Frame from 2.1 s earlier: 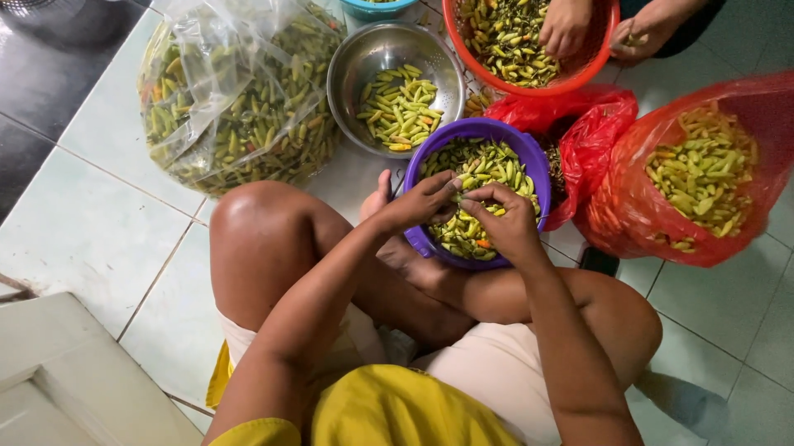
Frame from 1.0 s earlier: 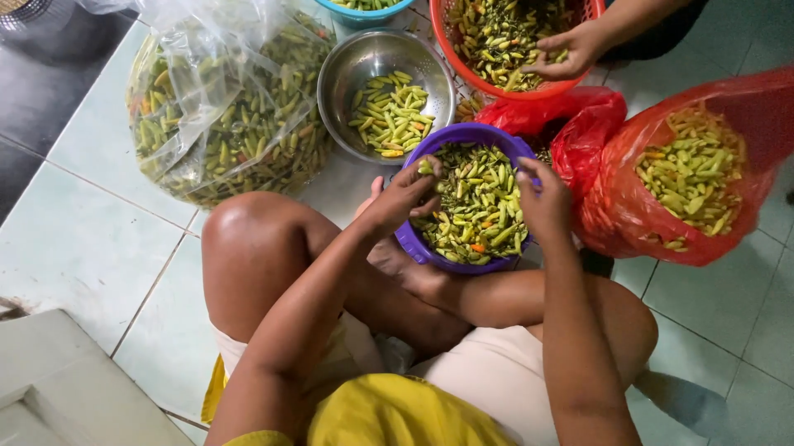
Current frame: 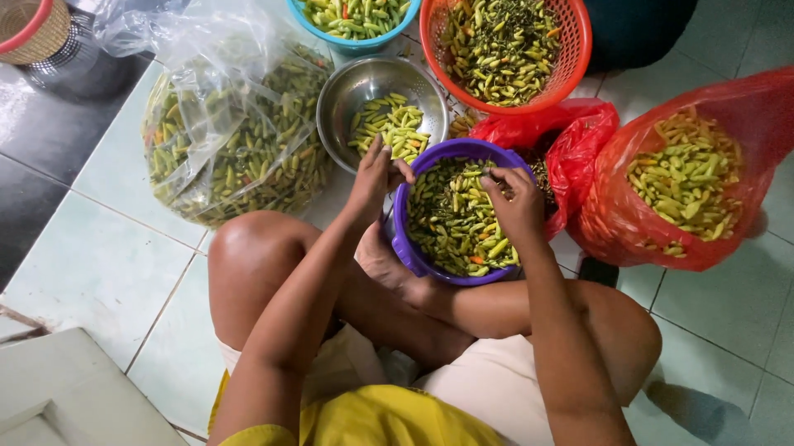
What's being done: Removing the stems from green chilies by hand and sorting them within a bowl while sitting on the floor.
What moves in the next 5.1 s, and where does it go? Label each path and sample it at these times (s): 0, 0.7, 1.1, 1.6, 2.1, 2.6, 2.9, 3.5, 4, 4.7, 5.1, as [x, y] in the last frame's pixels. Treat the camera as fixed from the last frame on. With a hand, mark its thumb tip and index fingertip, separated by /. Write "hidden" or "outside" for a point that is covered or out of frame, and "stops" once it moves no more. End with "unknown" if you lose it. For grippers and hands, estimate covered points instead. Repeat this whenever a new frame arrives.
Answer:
green chili: [488, 180] [459, 213] [442, 192] [427, 174] [417, 176] [411, 172] hidden hidden hidden hidden hidden
green chili: hidden hidden hidden hidden hidden hidden hidden [480, 200] [454, 202] [452, 204] [430, 174]
left hand: [387, 147]/[380, 129] [459, 217]/[463, 210] [445, 204]/[444, 191] [429, 182]/[429, 170] [421, 186]/[422, 176] [412, 183]/[415, 171] [405, 168]/[413, 148] [417, 179]/[416, 147] [449, 214]/[454, 202] [446, 212]/[451, 207] [429, 186]/[434, 175]
right hand: [484, 182]/[490, 174] [463, 204]/[463, 207] [557, 174]/[574, 151] [498, 203]/[507, 193] [475, 213]/[483, 189] [472, 208]/[469, 192] [481, 209]/[481, 184] [488, 198]/[491, 184] [464, 200]/[466, 197] [466, 198]/[467, 203] [562, 179]/[569, 155]

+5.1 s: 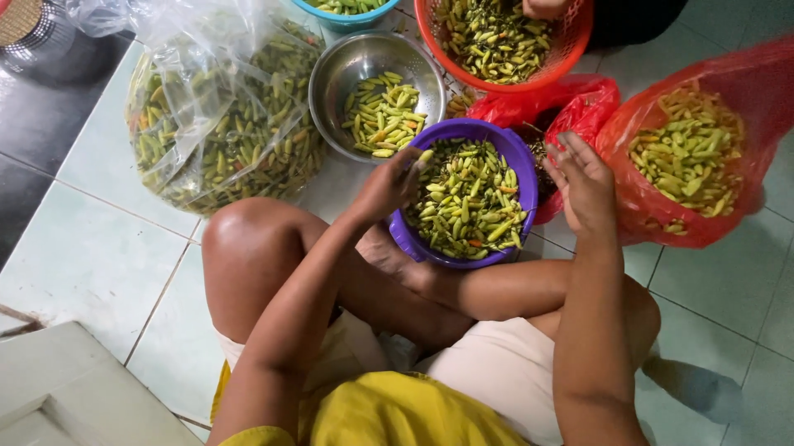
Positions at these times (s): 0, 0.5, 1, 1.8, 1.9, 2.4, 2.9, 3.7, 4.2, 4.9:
green chili: [424, 157] [403, 145] hidden hidden hidden hidden hidden hidden hidden hidden
green chili: hidden hidden [454, 186] [447, 188] [448, 189] [447, 185] [451, 192] [415, 152] [376, 139] hidden
green chili: hidden hidden hidden hidden hidden hidden hidden hidden [468, 187] [451, 181]
left hand: [424, 169]/[428, 158] [403, 153]/[414, 131] [440, 186]/[449, 177] [441, 196]/[446, 187] [442, 197]/[445, 190] [441, 193]/[444, 182] [444, 198]/[449, 193] [409, 161]/[414, 150] [381, 143]/[383, 108] [437, 193]/[449, 178]
right hand: [560, 158]/[568, 133] [510, 174]/[512, 165] [465, 193]/[468, 180] [458, 183]/[457, 188] [459, 184]/[457, 191] [458, 181]/[457, 187] [464, 184]/[462, 195] [432, 190]/[428, 181] [469, 196]/[469, 179] [469, 177]/[471, 175]

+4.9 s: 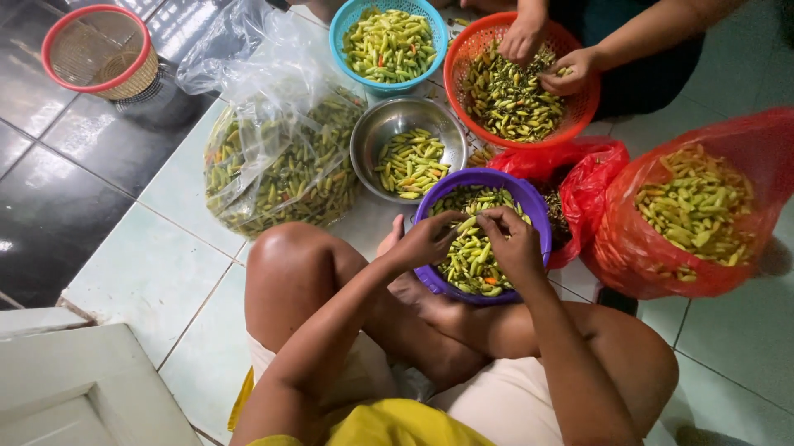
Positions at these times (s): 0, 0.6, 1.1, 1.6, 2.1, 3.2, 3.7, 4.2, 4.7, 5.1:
green chili: [466, 224] [468, 249] [421, 264] [404, 282] [399, 340] [459, 430] [436, 353] [413, 308] [420, 190] [430, 189]
left hand: [453, 235]/[466, 223] [435, 241]/[463, 248] [425, 283]/[425, 281] [404, 294]/[409, 292] [405, 352]/[411, 348] [463, 445]/[466, 437] [431, 374]/[437, 372] [413, 323]/[421, 328] [413, 190]/[425, 193] [432, 189]/[440, 181]
right hand: [482, 219]/[484, 218] [478, 242]/[479, 248] [553, 251]/[582, 235] [558, 233]/[574, 223] [613, 305]/[643, 273] unknown

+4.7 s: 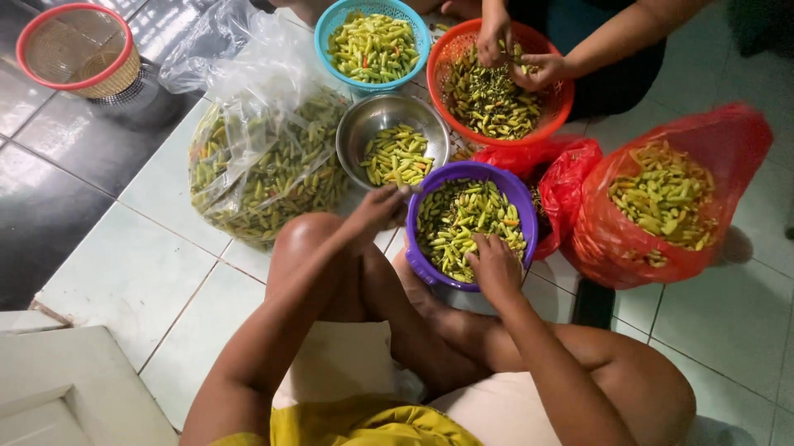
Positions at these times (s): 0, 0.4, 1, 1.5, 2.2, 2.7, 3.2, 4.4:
green chili: hidden hidden hidden [495, 228] [470, 236] [459, 209] [434, 175] hidden
green chili: hidden hidden hidden hidden hidden hidden [497, 228] [481, 234]
left hand: [407, 189]/[417, 192] [424, 190]/[432, 183] [448, 214]/[457, 202] [463, 237]/[473, 230] [464, 242]/[467, 235] [451, 219]/[456, 206] [426, 182]/[430, 164] [470, 229]/[474, 235]
right hand: [470, 254]/[475, 238] [485, 236]/[481, 228] [464, 266]/[453, 254] [498, 230]/[504, 218] [478, 235]/[481, 231] [559, 221]/[580, 202] [496, 237]/[503, 231] [489, 236]/[492, 240]

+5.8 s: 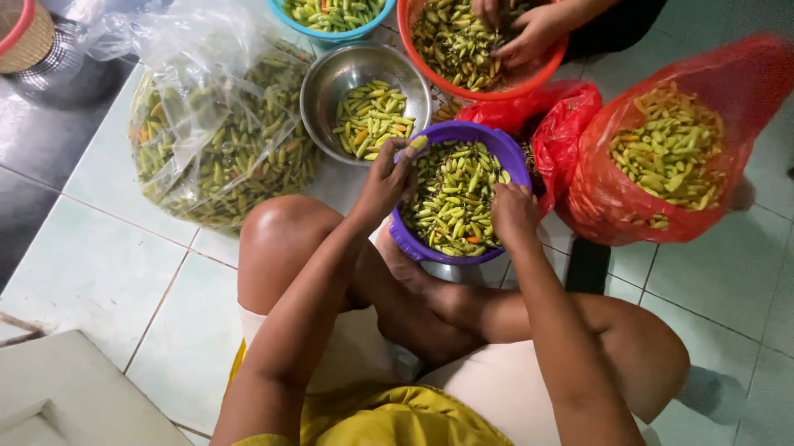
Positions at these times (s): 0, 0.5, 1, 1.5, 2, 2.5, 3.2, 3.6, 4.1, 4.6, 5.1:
purple plastic basket: [463, 192] [463, 192] [463, 192] [463, 192] [463, 192] [463, 192] [463, 192] [463, 192] [463, 192] [462, 205] [438, 256]
small orange chili: hidden [512, 184] [518, 267] outside outside outside outside outside outside [444, 427] [456, 353]
left hand: [407, 147]/[417, 147] [367, 115]/[368, 94] [480, 257]/[500, 255] outside outside outside outside outside outside [432, 419]/[432, 425] [444, 354]/[451, 358]
right hand: [494, 199]/[494, 188] [520, 188]/[522, 176] [533, 271]/[538, 263] outside outside outside [443, 295]/[422, 295] [708, 292]/[700, 294] [649, 428]/[668, 412] [438, 266]/[450, 239] [424, 357]/[422, 319]

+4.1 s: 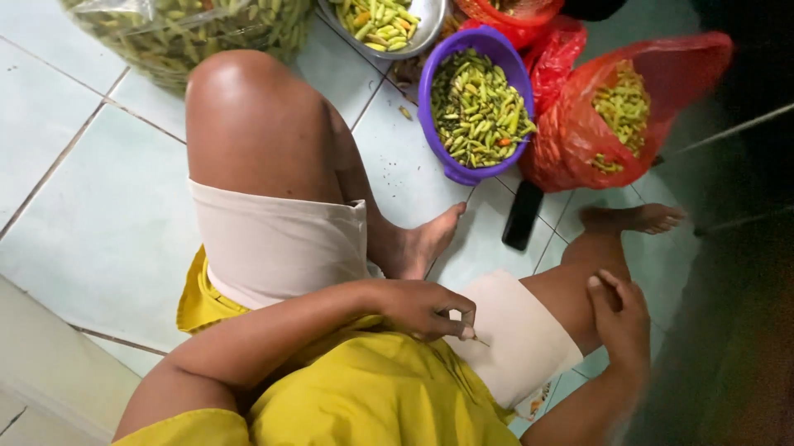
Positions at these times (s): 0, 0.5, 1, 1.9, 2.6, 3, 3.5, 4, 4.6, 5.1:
purple plastic basket: [476, 105] [461, 102] [428, 155] [432, 163] stops
small orange chili: [475, 338] [459, 291] [454, 237] [435, 216] [430, 212] [436, 214] [424, 200] [399, 141] hidden hidden
green chili: hidden hidden hidden hidden hidden hidden hidden hidden [440, 171] [434, 186]
left hand: [465, 335]/[458, 338] [448, 285]/[445, 293] [445, 237]/[447, 244] [427, 214]/[432, 219] [425, 214]/[421, 216] [434, 208]/[433, 209] [424, 202]/[426, 200] [399, 143]/[398, 142] [394, 142]/[398, 128] [432, 171]/[438, 162]
right hand: [593, 284]/[600, 275] [416, 173]/[426, 150] [400, 260]/[394, 226] [349, 130]/[350, 135] [438, 213]/[439, 208] [439, 214]/[436, 217] [445, 212]/[445, 214] [420, 185]/[429, 179] [448, 178]/[450, 176] [437, 188]/[438, 189]

